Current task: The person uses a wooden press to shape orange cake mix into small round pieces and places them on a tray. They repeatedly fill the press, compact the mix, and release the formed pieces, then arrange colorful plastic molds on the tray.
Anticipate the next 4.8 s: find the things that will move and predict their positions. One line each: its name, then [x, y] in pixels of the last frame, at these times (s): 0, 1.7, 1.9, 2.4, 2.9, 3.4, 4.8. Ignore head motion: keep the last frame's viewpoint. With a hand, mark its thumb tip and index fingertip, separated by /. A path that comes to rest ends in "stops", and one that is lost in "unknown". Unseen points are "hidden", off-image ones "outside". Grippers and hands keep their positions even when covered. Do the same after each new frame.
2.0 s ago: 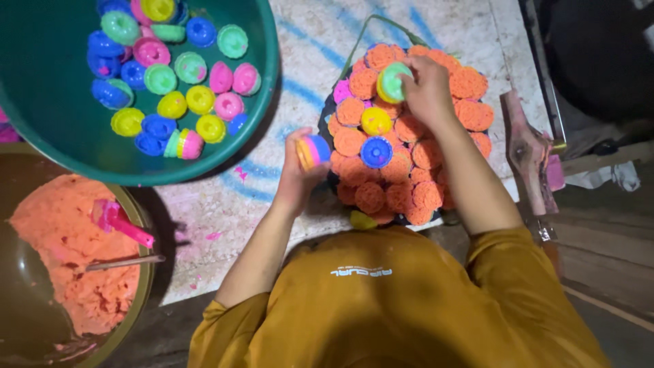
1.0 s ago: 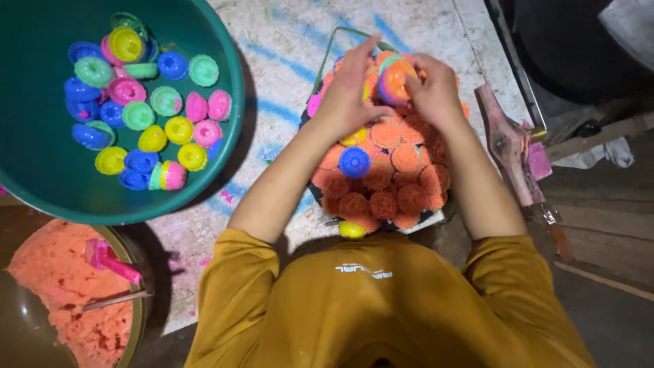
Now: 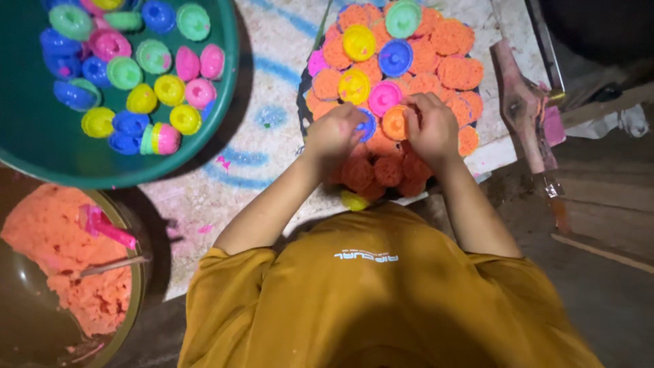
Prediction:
orange plastic mold: [396, 123] hidden hidden hidden hidden [400, 138] [400, 138]
green plastic mold: hidden hidden hidden hidden [326, 126] [396, 186] [396, 186]
pink plastic mold: hidden hidden hidden [182, 83] [305, 96] [413, 102] [404, 105]
pink plastic mold: hidden hidden hidden hidden [323, 120] [429, 128] [429, 140]
green plastic mold: [147, 139] [147, 139] [133, 135] [89, 121] [25, 101] [211, 52] hidden
pink plastic mold: [167, 139] [167, 139] [167, 139] [155, 148] [53, 109] [241, 64] [388, 87]
nested yellow plastic molds: [156, 139] hidden hidden hidden [33, 103] [220, 55] hidden
left hand: [362, 131]/[363, 121] [155, 101]/[137, 79] [182, 148]/[169, 117] [160, 167]/[170, 131] [85, 135]/[52, 86] [246, 100]/[230, 37] [380, 114]/[389, 67]
right hand: [408, 110]/[406, 102] [242, 138]/[223, 129] [208, 112]/[181, 86] [199, 98]/[183, 86] [319, 143]/[312, 116] [407, 138]/[413, 116] [431, 65]/[427, 54]

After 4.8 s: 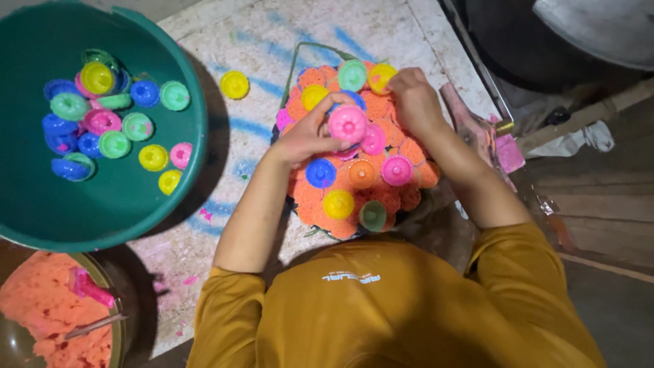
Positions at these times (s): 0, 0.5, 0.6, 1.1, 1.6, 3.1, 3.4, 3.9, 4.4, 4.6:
blue plastic mold: hidden [405, 88] [401, 100] [385, 102] stops
green plastic mold: hidden hidden hidden [394, 126] [420, 121] [414, 86] stops
pink plastic mold: [347, 124] [367, 114] [365, 111] [404, 129] hidden hidden [405, 135] stops
nested yellow plastic molds: hidden hidden hidden [400, 128] hidden [414, 124] [414, 141] [391, 194] [432, 184] [439, 184]
left hand: [346, 148]/[350, 104] [364, 135]/[374, 96] [362, 129]/[369, 93] [399, 150]/[417, 94] [370, 118]/[374, 102] [362, 120]/[357, 113] [366, 139]/[358, 129] [359, 181]/[367, 156] [369, 193]/[373, 189] [369, 186]/[374, 181]
right hand: [396, 97]/[390, 87] [411, 104]/[410, 91] [409, 111]/[406, 103] [421, 107]/[407, 104] [422, 113]/[426, 105] [396, 142]/[415, 102] [397, 163]/[410, 128] [380, 216]/[386, 177] [410, 202]/[434, 166] [417, 204]/[442, 167]

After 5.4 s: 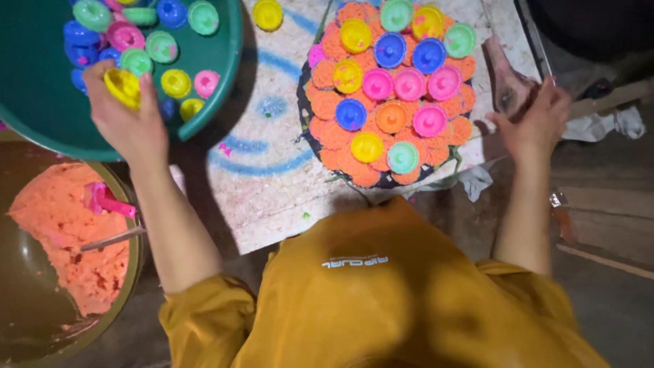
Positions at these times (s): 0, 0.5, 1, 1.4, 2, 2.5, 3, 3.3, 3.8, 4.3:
wooden press with brass tube: [512, 90] [533, 105] [543, 96] [364, 228] outside outside outside outside outside outside
flat wooden stick: [112, 239] [112, 239] [112, 239] [112, 239] [112, 239] [112, 239] [19, 259] [20, 282] [22, 326] outside
nested yellow plastic molds: [123, 88] [196, 95] stops
left hand: [153, 86]/[122, 73] [330, 114]/[331, 94] [393, 126]/[387, 128] [371, 233]/[384, 213] outside outside outside outside outside outside
right hand: [488, 117]/[546, 77] [520, 143]/[539, 132] [510, 159]/[518, 140] [424, 258]/[422, 235] outside outside [14, 263]/[7, 252] outside/[3, 281] [1, 338]/outside outside

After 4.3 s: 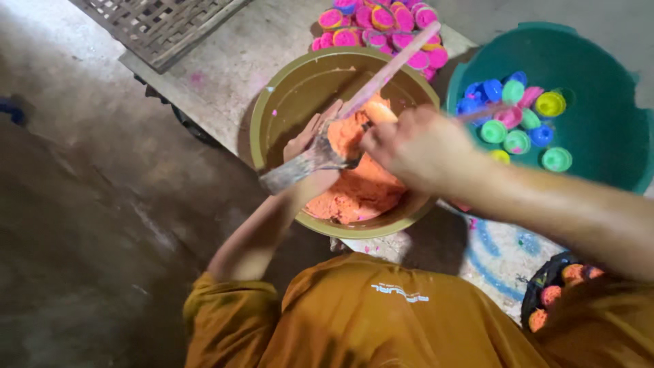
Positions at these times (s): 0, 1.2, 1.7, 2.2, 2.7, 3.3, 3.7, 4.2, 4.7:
wooden press with brass tube: [339, 141] [296, 111] [323, 139] [309, 140] [336, 160] [304, 119] [290, 93] [278, 98] [492, 253]
flat wooden stick: [465, 117] [372, 150] [392, 144] [425, 144] [462, 167] [371, 148] [350, 151] [385, 145] [371, 156]
left hand: [353, 140]/[344, 102] [307, 106]/[282, 74] [322, 118]/[301, 77] [329, 148]/[315, 105] [338, 157]/[339, 116] [320, 120]/[301, 87] [304, 109]/[301, 83] [314, 127]/[315, 109] [477, 281]/[499, 248]
right hand: [405, 145]/[391, 131] [399, 169]/[388, 147] [410, 154]/[405, 149] [441, 164]/[433, 146] [391, 177]/[389, 164] [394, 168]/[383, 153] [378, 164]/[367, 150] [395, 153]/[394, 129] [625, 289]/[641, 229]

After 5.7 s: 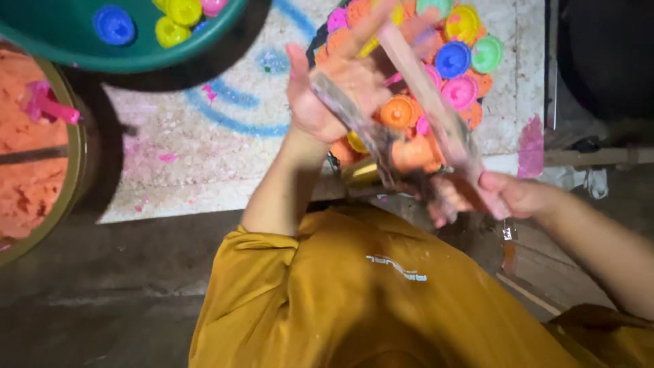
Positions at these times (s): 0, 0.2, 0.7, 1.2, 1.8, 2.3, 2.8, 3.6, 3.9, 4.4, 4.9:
wooden press with brass tube: [421, 151] [427, 133] [415, 76] [404, 82] [406, 75] [421, 63] [442, 65] [437, 57] [437, 55] [440, 48] [439, 43]
left hand: [288, 49]/[395, 11] [343, 60]/[405, 20] outside outside outside outside [352, 86]/[363, 53] outside outside outside outside
right hand: [489, 174]/[428, 192] [491, 159]/[435, 179] [469, 98]/[450, 129] [440, 107]/[422, 134] [443, 96]/[431, 137] [451, 90]/[440, 126] [480, 97]/[447, 103] [467, 65]/[462, 117] [464, 67]/[459, 105] [467, 59]/[467, 97] [473, 51]/[475, 91]

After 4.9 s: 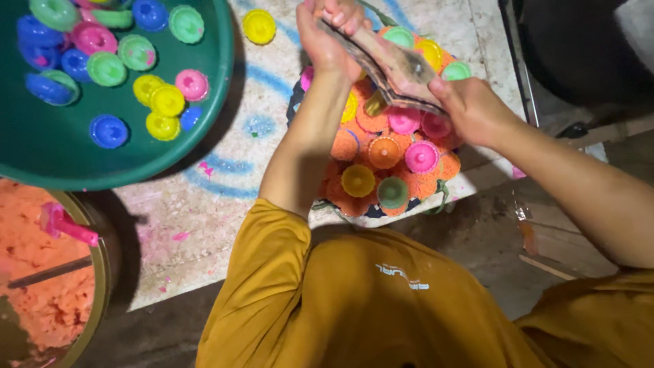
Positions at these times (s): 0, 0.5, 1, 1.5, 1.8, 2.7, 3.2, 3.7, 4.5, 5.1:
wooden press with brass tube: [405, 74] [418, 62] [446, 39] outside outside outside outside outside outside outside
flat wooden stick: [45, 273] [45, 273] [45, 273] [45, 273] [45, 273] outside outside outside outside outside
left hand: outside/[331, 15] [335, 20]/[372, 42] [351, 139]/[349, 89] outside outside outside outside outside outside outside
right hand: [440, 76]/[453, 110] [451, 78]/[459, 108] [472, 89]/[457, 103] outside outside outside outside outside outside outside

